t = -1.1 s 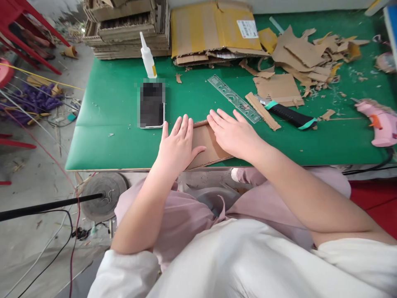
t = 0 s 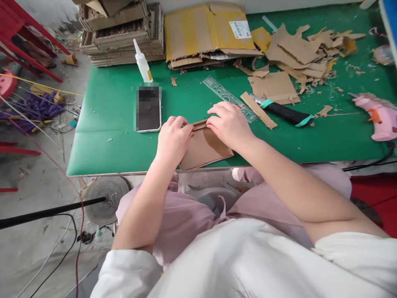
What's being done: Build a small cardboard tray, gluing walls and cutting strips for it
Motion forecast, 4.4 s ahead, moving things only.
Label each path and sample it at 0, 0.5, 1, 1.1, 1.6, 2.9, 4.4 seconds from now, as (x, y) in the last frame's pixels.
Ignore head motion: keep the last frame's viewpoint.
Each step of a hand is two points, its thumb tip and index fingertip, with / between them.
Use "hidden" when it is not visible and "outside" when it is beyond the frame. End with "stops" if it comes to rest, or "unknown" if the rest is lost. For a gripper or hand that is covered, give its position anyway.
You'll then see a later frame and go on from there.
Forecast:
narrow cardboard wall strip: (199, 125) (175, 102) (189, 128) (190, 127) (191, 124) (193, 124) (198, 122)
left hand: (191, 131)/(192, 131) (181, 115)/(182, 119) (153, 123)/(157, 120) (160, 126)/(165, 124) (177, 128)/(182, 130) (176, 128)/(178, 130) (186, 130)/(185, 114)
right hand: (208, 122)/(205, 125) (201, 116)/(199, 101) (205, 121)/(206, 124) (205, 121)/(206, 124) (206, 122)/(208, 121) (209, 121)/(209, 121) (224, 112)/(214, 107)

